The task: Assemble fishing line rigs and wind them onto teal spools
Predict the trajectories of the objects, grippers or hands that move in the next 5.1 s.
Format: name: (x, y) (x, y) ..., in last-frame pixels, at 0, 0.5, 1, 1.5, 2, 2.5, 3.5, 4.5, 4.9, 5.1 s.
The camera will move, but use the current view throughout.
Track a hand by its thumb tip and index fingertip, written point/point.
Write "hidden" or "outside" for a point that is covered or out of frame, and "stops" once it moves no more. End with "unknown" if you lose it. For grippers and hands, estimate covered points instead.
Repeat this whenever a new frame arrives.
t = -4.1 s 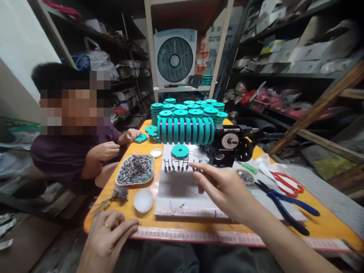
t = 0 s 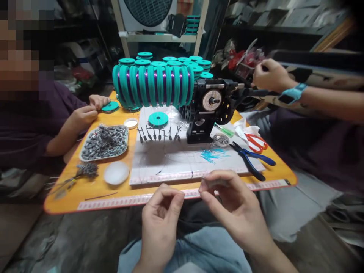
fishing line rig with blue sleeve: (191, 194) (184, 194) (185, 197) (186, 202) (184, 202) (194, 202) (191, 205) stops
left hand: (182, 193)/(182, 201) (181, 197)/(182, 197) (177, 196)/(177, 201) (189, 200)/(188, 202) (183, 205)/(182, 206) (189, 204)/(191, 203) (185, 207)/(188, 208) stops
right hand: (201, 194)/(203, 182) (191, 198)/(187, 194) (194, 199)/(192, 184) (185, 211)/(183, 209) (187, 203)/(186, 201) (198, 198)/(198, 199) (193, 196)/(190, 200) (190, 199)/(189, 201) stops

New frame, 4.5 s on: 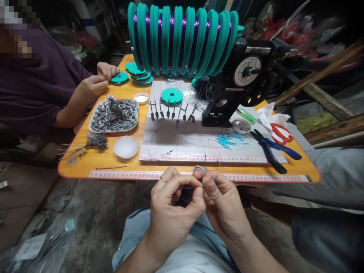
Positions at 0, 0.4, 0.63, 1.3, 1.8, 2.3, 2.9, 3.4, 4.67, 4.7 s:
left hand: (196, 186)/(202, 188) (196, 187)/(201, 189) (196, 188)/(202, 190) (196, 188)/(201, 190) (195, 188)/(201, 190) (196, 189)/(201, 190) (197, 189)/(199, 177) (194, 189)/(200, 191) (194, 194)/(198, 194) (194, 194)/(198, 193)
right hand: (207, 180)/(206, 182) (206, 180)/(205, 183) (205, 180)/(204, 184) (206, 180)/(204, 184) (205, 182)/(203, 185) (208, 183)/(205, 184) (203, 184)/(206, 181) (206, 186)/(209, 183) (203, 189)/(207, 190) (203, 189)/(207, 189)

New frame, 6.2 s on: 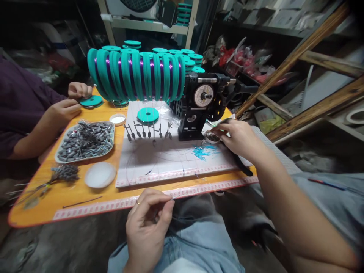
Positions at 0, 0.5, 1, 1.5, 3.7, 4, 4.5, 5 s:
teal foam spool: (91, 101) (91, 101) (91, 101) (91, 101) (91, 101) (91, 101) (38, 86) hidden
left hand: (170, 200)/(171, 203) (170, 204)/(171, 206) (168, 207)/(169, 210) (171, 207)/(173, 208) (93, 101)/(90, 99) (91, 100)/(88, 98) (56, 77)/(61, 84) outside/(34, 132)
right hand: (218, 132)/(212, 133) (189, 202)/(186, 197) (190, 200)/(181, 199) (181, 206)/(172, 207) unknown

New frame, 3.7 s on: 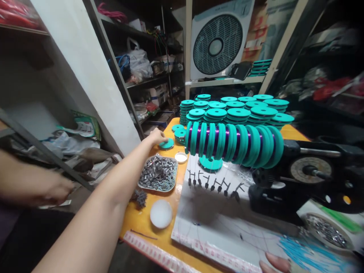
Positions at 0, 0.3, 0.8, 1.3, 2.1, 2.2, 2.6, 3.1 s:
teal foam spool: (166, 144) (166, 144) (148, 134) (121, 218) outside outside outside outside
left hand: (167, 137)/(165, 135) (167, 138)/(165, 135) (156, 126)/(156, 129) (142, 183)/(147, 176) outside outside outside outside

